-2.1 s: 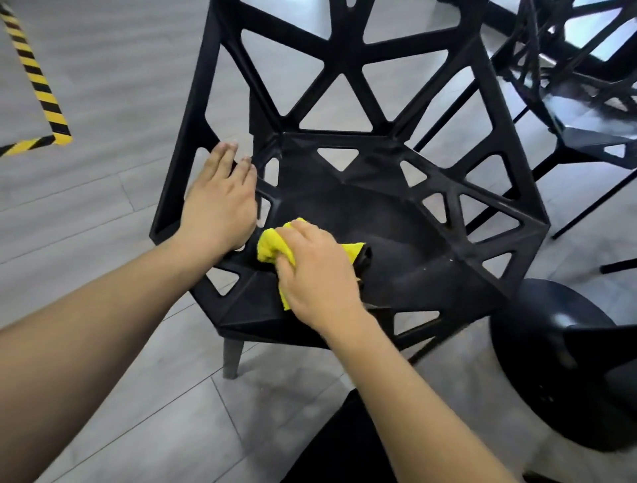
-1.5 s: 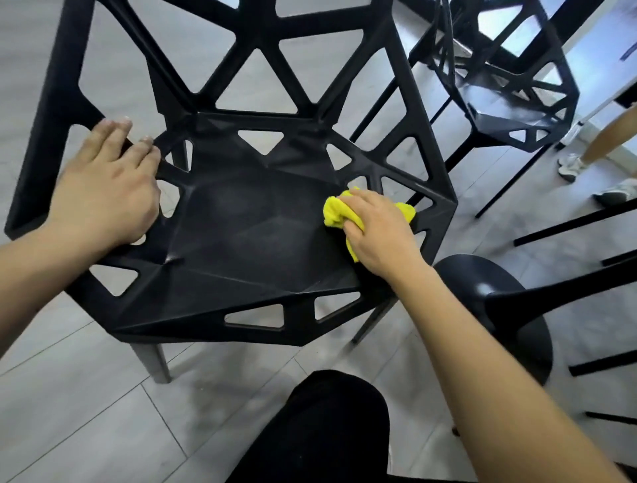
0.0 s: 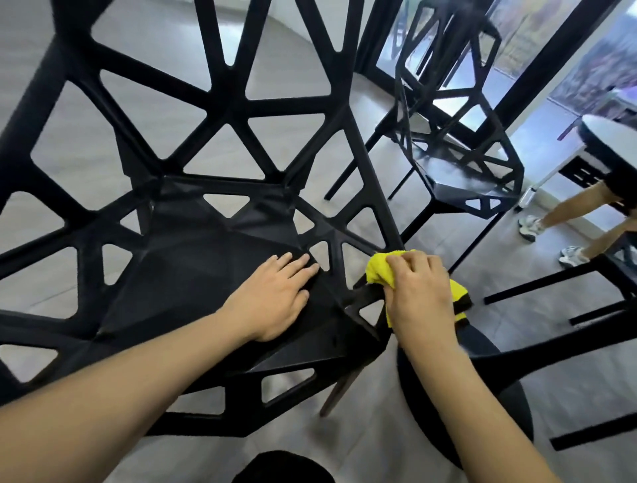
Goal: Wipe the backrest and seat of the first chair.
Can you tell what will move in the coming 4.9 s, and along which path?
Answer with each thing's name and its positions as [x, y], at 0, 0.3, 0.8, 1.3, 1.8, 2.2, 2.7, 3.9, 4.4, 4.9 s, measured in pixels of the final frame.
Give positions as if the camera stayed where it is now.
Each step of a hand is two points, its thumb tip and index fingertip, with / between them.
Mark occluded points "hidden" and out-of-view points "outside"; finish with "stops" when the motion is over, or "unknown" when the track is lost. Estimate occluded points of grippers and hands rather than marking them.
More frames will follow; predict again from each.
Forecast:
yellow cleaning cloth: [386, 271] [395, 248] [274, 192] [395, 236] [383, 254] [355, 241] [297, 244] [382, 260] [365, 253] [442, 291]
left hand: [308, 290]/[317, 262] [309, 288]/[319, 261] [307, 284]/[317, 254] [307, 284]/[315, 258] [307, 287]/[315, 259] [276, 272]/[270, 250] [268, 275]/[258, 245] [270, 275]/[271, 248] stops
right hand: [394, 287]/[398, 268] [349, 255]/[347, 244] [290, 187]/[284, 178] [360, 249]/[354, 238] [383, 273]/[384, 250] [363, 265]/[359, 244] [304, 267]/[297, 248] [399, 268]/[395, 263] [379, 258]/[379, 249] [450, 305]/[454, 278]

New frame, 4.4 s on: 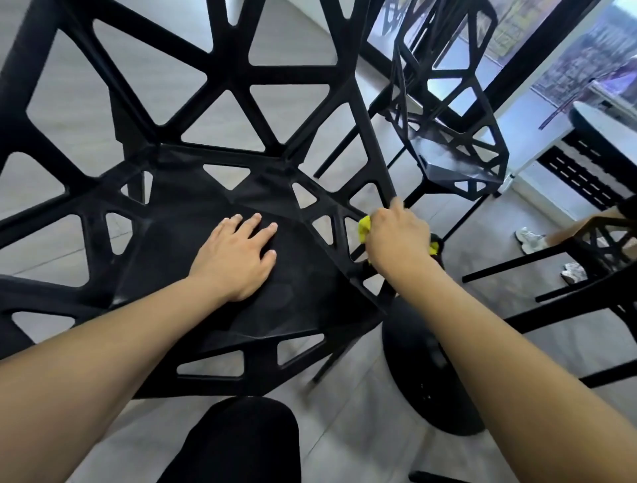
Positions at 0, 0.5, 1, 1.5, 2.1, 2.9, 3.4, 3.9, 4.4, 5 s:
yellow cleaning cloth: [366, 229] [440, 265] [309, 209] [391, 177] [369, 142] [397, 209] [389, 239] [331, 200] [369, 214] [288, 200]
left hand: [273, 249]/[272, 220] [276, 245]/[275, 216] [275, 246]/[276, 217] [275, 244]/[277, 216] [280, 247]/[275, 224] [281, 240]/[279, 212] [282, 245]/[279, 215] [284, 243]/[282, 213] [287, 248]/[285, 219] [260, 239]/[240, 222]
right hand: [380, 233]/[380, 225] [447, 278]/[452, 253] [314, 234]/[307, 212] [394, 190]/[405, 163] [361, 144]/[381, 137] [395, 205]/[405, 200] [391, 259]/[399, 234] [345, 213]/[346, 203] [385, 228]/[386, 220] [302, 214]/[295, 192]

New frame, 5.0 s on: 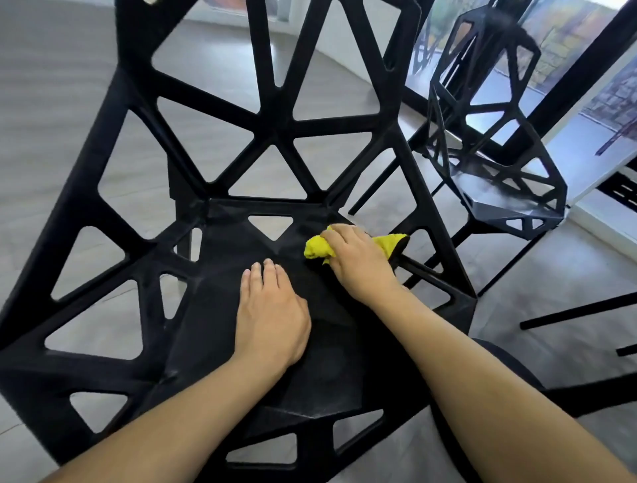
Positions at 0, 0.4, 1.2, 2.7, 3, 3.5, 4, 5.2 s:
yellow cleaning cloth: [322, 247] [283, 227] [379, 318] [261, 395] [274, 308] [281, 271] [320, 334] outside
left hand: [293, 294]/[273, 273] [293, 295]/[274, 263] [259, 278]/[262, 272] [247, 301]/[268, 291] [230, 355]/[234, 326] [228, 350]/[234, 320] [185, 389]/[208, 316] unknown
right hand: [337, 262]/[329, 239] [286, 239]/[278, 218] [383, 337]/[385, 312] [259, 435]/[258, 386] [275, 325]/[279, 301] [277, 294]/[283, 269] [332, 374]/[322, 327] unknown

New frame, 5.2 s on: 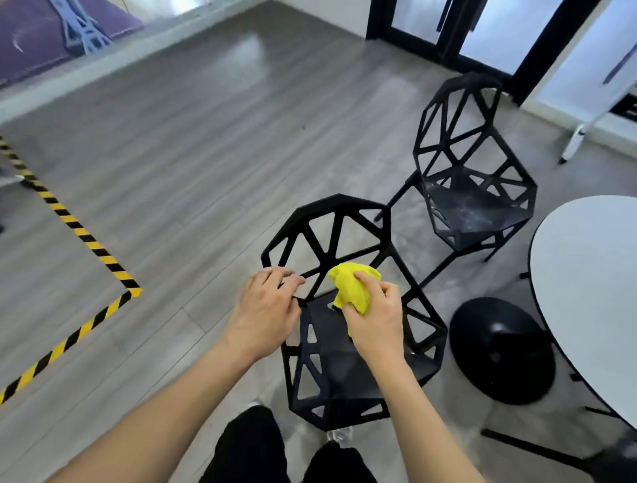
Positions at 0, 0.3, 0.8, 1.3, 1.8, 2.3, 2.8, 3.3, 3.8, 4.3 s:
yellow cleaning cloth: [351, 285] [339, 254] [315, 271] [282, 248] [288, 225] [283, 233] [236, 291] [240, 405] outside outside
black geometric lattice chair: [338, 334] [338, 334] [338, 334] [338, 334] [354, 317] [348, 316] [334, 334] [340, 365] [376, 388] [397, 390]
left hand: [290, 300]/[298, 284] [285, 249]/[298, 242] [279, 243]/[294, 242] [291, 198]/[316, 212] [339, 200]/[353, 212] [320, 200]/[338, 208] [252, 241]/[270, 239] [221, 313]/[238, 306] [275, 389]/[298, 377] [314, 400]/[315, 378]
right hand: [345, 303]/[356, 274] [327, 267]/[346, 246] [301, 279]/[328, 266] [270, 250]/[294, 246] [273, 213]/[296, 230] [248, 238]/[275, 235] [191, 316]/[228, 298] [193, 447]/[229, 408] outside outside

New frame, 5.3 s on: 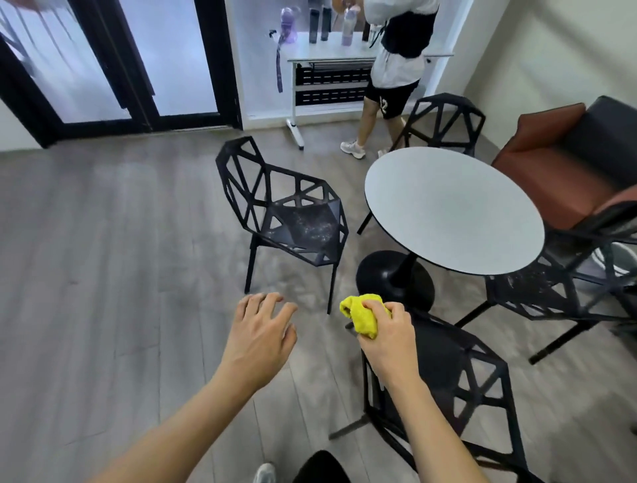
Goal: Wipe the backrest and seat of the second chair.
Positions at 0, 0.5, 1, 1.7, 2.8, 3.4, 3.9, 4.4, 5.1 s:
yellow cleaning cloth: [361, 313] [322, 231] [310, 183] [296, 177] [311, 187] [313, 222] [301, 201] [286, 176] [275, 141]
black geometric lattice chair: [289, 217] [289, 217] [289, 217] [278, 216] [277, 214] [268, 226] [267, 235] [253, 194] [253, 194]
left hand: [289, 327]/[290, 312] [263, 249]/[260, 234] [270, 215]/[266, 206] [284, 231]/[280, 232] [245, 227]/[248, 219] [212, 222]/[225, 215] [215, 223]/[221, 222] [233, 150]/[232, 145] [229, 149]/[230, 150]
right hand: [356, 333]/[364, 306] [319, 246]/[323, 226] [312, 195]/[311, 179] [300, 183]/[297, 176] [313, 191]/[316, 188] [311, 226]/[316, 225] unknown

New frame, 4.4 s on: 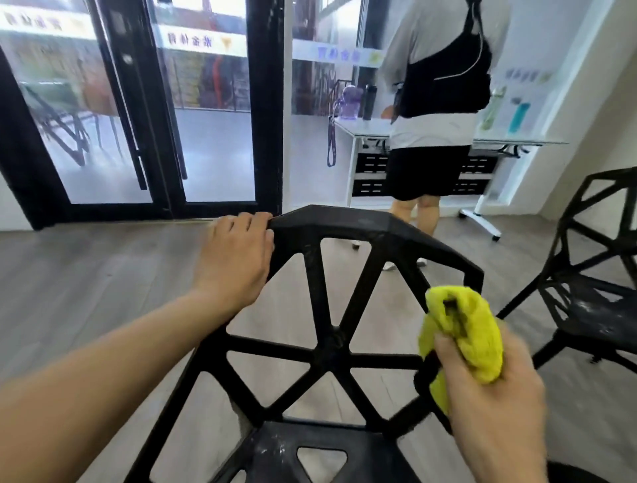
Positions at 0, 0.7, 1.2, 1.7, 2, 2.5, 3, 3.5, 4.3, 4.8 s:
yellow cleaning cloth: [461, 334] [382, 213] [284, 199] [398, 211] [281, 200] [444, 240] [319, 295] [314, 275] [324, 336] [349, 315]
left hand: [266, 230]/[265, 219] [255, 227]/[257, 232] [248, 228]/[250, 241] [256, 232]/[259, 232] [250, 229]/[252, 237] [254, 230]/[257, 218] [250, 227]/[252, 217] stops
right hand: [426, 334]/[445, 320] [375, 226]/[395, 204] [273, 219]/[276, 199] [395, 222]/[406, 211] [280, 222]/[281, 203] [442, 248]/[453, 225] [328, 320]/[316, 290] [315, 302]/[307, 265] [327, 356]/[317, 329] [354, 335]/[353, 305]

